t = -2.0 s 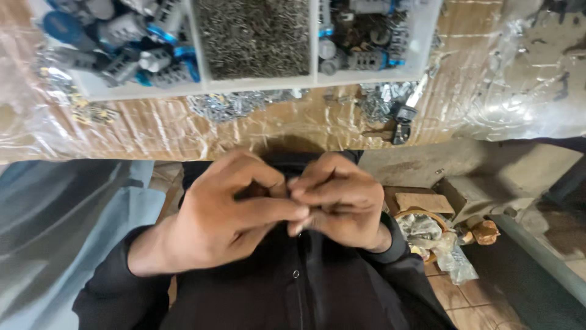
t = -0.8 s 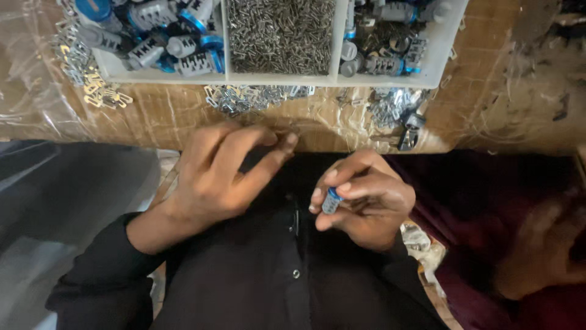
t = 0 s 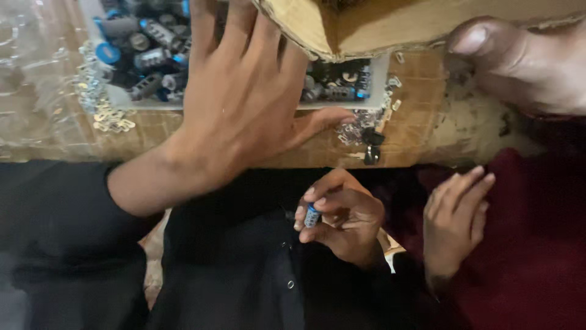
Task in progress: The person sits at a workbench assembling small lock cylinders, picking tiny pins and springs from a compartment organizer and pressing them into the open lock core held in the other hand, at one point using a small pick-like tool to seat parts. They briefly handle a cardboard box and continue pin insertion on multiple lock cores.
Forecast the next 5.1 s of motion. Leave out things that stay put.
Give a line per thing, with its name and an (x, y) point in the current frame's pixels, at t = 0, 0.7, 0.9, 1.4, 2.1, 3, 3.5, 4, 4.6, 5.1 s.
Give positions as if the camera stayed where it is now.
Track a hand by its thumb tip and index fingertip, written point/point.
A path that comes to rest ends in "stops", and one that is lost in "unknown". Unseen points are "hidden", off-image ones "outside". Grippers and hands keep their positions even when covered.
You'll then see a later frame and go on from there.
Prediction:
grey lock core with blue cap: (312, 216) (309, 211) (319, 211) (316, 211) (314, 203) (317, 193) (310, 210) (329, 203) (337, 185) hidden
left hand: (325, 116)/(291, 24) (339, 130)/outside (240, 208)/(241, 198) (263, 190)/(264, 177) (273, 181)/(270, 173) (275, 174)/(270, 162) (259, 200)/(259, 190) (267, 204)/(272, 189) (254, 180)/(259, 158) unknown
right hand: (305, 238)/(316, 206) (301, 231)/(314, 200) (312, 232)/(325, 198) (307, 232)/(321, 197) (304, 225)/(320, 190) (306, 213)/(324, 178) (300, 229)/(316, 199) (317, 217)/(337, 193) (328, 195)/(347, 169) (342, 175)/(359, 153)

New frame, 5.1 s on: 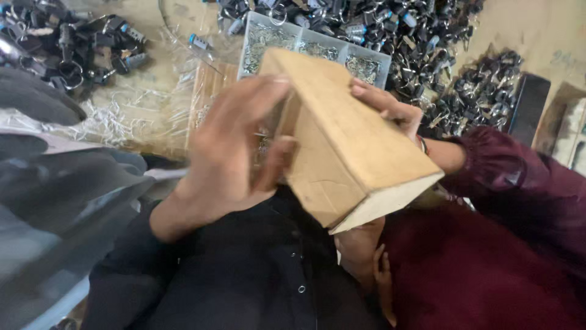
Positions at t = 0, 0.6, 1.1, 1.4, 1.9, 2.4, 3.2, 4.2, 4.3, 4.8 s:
grey lock core with blue cap: hidden hidden (334, 200) (335, 200) (346, 204) (349, 203) (314, 194) (323, 206) (320, 211) (308, 220)
left hand: (283, 127)/(277, 83) (262, 107)/(266, 66) (249, 112)/(248, 96) (297, 126)/(308, 110) (292, 125)/(304, 114) (297, 124)/(307, 114) (302, 123)/(298, 118) (302, 117)/(306, 107) (298, 118)/(304, 112) (296, 125)/(296, 119)
right hand: (327, 212)/(340, 196) (332, 210)/(349, 191) (324, 215)/(340, 192) (325, 215)/(342, 193) (333, 215)/(350, 195) (336, 214)/(355, 193) (303, 208)/(319, 185) (311, 217)/(328, 197) (311, 222)/(323, 204) (302, 232)/(311, 213)

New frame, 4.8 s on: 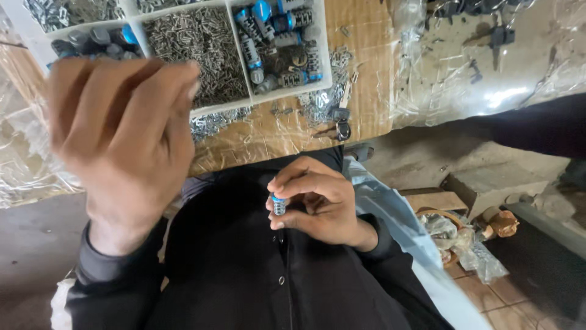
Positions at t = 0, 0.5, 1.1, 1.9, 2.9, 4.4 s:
grey lock core with blue cap: (278, 204) (290, 188) (287, 205) (285, 188) (302, 198) (308, 186)
right hand: (277, 221)/(279, 197) (284, 208)/(292, 174) (284, 222)/(288, 196) (281, 207)/(289, 172) (300, 215)/(304, 185) (304, 207)/(311, 173)

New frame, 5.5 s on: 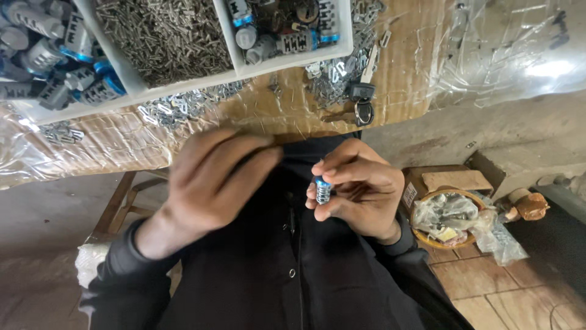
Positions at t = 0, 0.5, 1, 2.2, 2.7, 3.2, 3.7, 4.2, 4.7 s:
grey lock core with blue cap: (323, 191) (273, 186) (309, 192) (302, 178) (271, 214) (303, 179) (286, 174) (445, 156) (257, 174)
black-headed key with ring: (361, 92) (361, 92) (361, 92) (361, 92) (361, 92) (361, 92) (361, 92) (361, 92) (208, 184)
left hand: (270, 153)/(270, 147) (257, 209)/(250, 198) (256, 147)/(237, 103) (278, 191)/(278, 190) (263, 222)/(249, 182) (247, 151)/(242, 144) (275, 189)/(265, 185) (342, 143)/(358, 123) (218, 201)/(180, 203)
right hand: (319, 211)/(327, 178) (280, 208)/(276, 177) (302, 212)/(309, 174) (300, 198)/(305, 161) (285, 234)/(271, 201) (304, 204)/(308, 158) (281, 202)/(286, 164) (434, 180)/(449, 154) (276, 183)/(269, 158)

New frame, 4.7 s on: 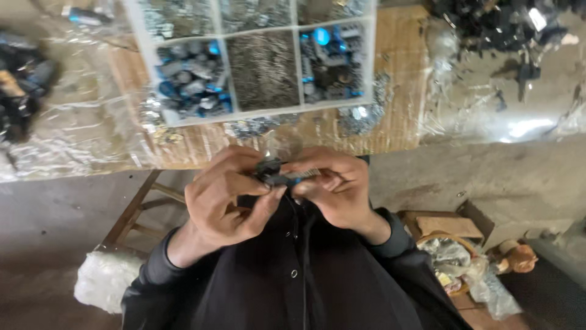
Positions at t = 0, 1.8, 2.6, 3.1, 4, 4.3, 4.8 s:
black-headed key with ring: (273, 177) outside hidden hidden hidden hidden hidden
grey lock core with blue cap: hidden hidden hidden (340, 58) (319, 63) (321, 77) (309, 93)
left hand: (276, 190)/(253, 188) (82, 78)/(34, 33) (261, 76)/(254, 71) (266, 76)/(255, 74) (289, 78)/(269, 67) (275, 74)/(271, 59) (286, 91)/(272, 80)
right hand: (309, 188)/(306, 169) (351, 110)/(340, 87) (344, 92)/(334, 77) (347, 52)/(339, 24) (313, 90)/(330, 40) (309, 98)/(330, 60) (302, 112)/(319, 76)

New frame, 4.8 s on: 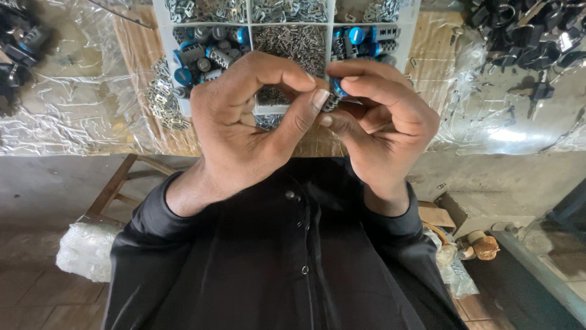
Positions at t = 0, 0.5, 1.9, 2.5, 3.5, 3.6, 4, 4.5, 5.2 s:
left hand: (315, 94)/(302, 82) (317, 93)/(300, 91) (309, 88)/(300, 75) (322, 100)/(303, 88) (321, 94)/(309, 82) (320, 95)/(309, 80) (308, 93)/(296, 78) (320, 90)/(310, 73) (323, 97)/(319, 87)
right hand: (323, 112)/(348, 80) (327, 104)/(341, 85) (331, 98)/(352, 70) (326, 105)/(342, 91) (327, 101)/(349, 86) (325, 102)/(348, 86) (326, 105)/(354, 75) (328, 101)/(346, 81) (331, 102)/(353, 74)

